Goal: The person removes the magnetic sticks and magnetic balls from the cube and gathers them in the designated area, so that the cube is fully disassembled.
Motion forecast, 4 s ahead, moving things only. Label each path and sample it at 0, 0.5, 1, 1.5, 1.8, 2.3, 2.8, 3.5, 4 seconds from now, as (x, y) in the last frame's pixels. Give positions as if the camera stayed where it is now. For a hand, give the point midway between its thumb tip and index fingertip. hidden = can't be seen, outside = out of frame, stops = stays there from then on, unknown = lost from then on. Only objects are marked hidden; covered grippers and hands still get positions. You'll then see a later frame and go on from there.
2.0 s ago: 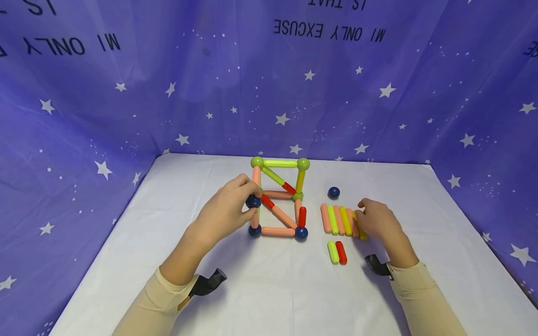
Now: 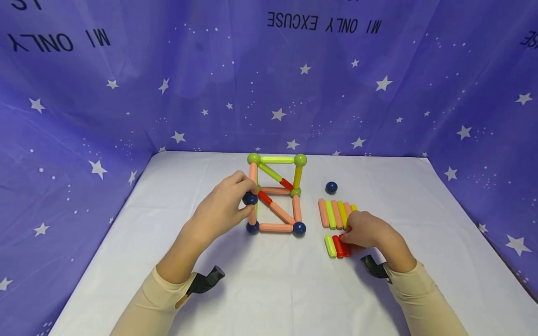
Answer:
green magnetic ball: (300, 160) (300, 160) (297, 159) (299, 159) (300, 159) (303, 160) (318, 158) (342, 188) (342, 188)
right hand: (347, 244) (322, 199) (290, 161) (290, 163) (291, 163) (296, 158) (315, 152) (340, 188) (340, 182)

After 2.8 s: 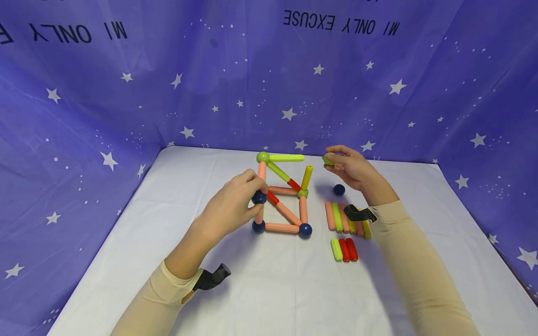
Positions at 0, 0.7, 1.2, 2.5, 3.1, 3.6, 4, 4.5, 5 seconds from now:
green magnetic ball: (329, 160) (350, 191) stops
long yellow magnetic stick: (307, 177) (307, 177) (307, 177) (315, 198) (355, 197) (376, 225) stops
right hand: (325, 153) (349, 191) (349, 185) (311, 200) (355, 200) (373, 224) (369, 222) (357, 207) (306, 180)

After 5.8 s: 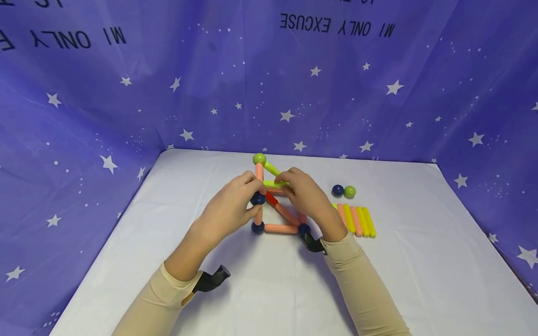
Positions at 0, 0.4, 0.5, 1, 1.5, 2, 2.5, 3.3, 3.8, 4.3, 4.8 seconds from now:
long lime green magnetic stick: (278, 185) (310, 180) (320, 180) (384, 214) (377, 221) (375, 220) stops
long lime green magnetic stick: (272, 169) (272, 169) (272, 169) (272, 169) (272, 169) (272, 169) (274, 172) (291, 164) (338, 170) (389, 219) (378, 219)
right hand: (277, 184) (313, 180) (324, 181) (389, 219) (382, 218) (327, 190) (273, 171) (287, 160) (336, 165) (384, 214) unknown

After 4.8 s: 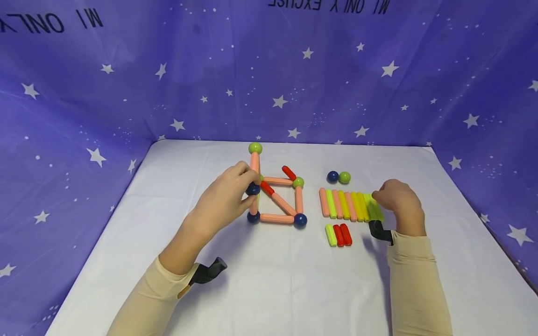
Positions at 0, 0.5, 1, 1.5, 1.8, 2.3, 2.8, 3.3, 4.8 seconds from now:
magnetic stick and ball cube frame: (276, 195) (276, 195) (276, 195) (276, 195) (270, 198) (273, 200) (273, 200) (273, 200) (249, 192)
short red magnetic stick: (289, 173) (289, 173) (285, 172) (290, 171) (303, 168) (329, 194) (355, 234) stops
long pink magnetic stick: (255, 163) (255, 163) (255, 163) (255, 163) (253, 163) (253, 166) (253, 166) (253, 166) (241, 172)
left hand: (255, 191) (253, 191) (253, 191) (253, 192) (254, 193) (253, 192) (257, 198) (253, 199) (222, 161)

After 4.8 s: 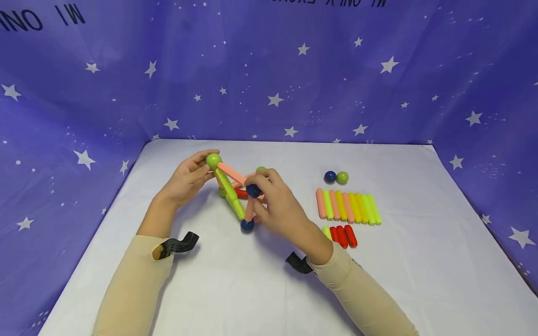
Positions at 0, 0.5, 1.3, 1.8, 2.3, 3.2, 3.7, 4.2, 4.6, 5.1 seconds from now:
dark blue magnetic ball: (253, 189) (273, 194) (276, 189) (312, 169) (370, 170) (355, 177) stops
long pink magnetic stick: (250, 209) (258, 207) (272, 204) (274, 201) (274, 201) (274, 201) (274, 201) (274, 203) (282, 218) (351, 186)
long pink magnetic stick: (233, 175) (243, 194) stops
left hand: (214, 162) (218, 197) (230, 199) (230, 199) stops
right hand: (250, 192) (260, 195) (263, 191) (301, 169) (362, 169) (356, 176) (356, 170) (270, 209) (281, 222) (346, 188)

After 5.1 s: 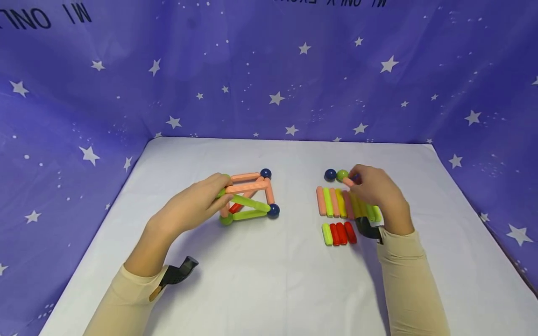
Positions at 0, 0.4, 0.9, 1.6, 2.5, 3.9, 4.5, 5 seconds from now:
long pink magnetic stick: (350, 183) (382, 202) (381, 209) stops
long pink magnetic stick: (246, 187) (247, 187) (247, 187) (244, 189) (297, 181) hidden (385, 208) (385, 208)
left hand: (230, 198) (232, 197) (231, 198) (230, 197) (230, 198) (234, 197) (233, 198) (239, 204)
right hand: (345, 186) (385, 202) (365, 187) (253, 195) (301, 184) unknown

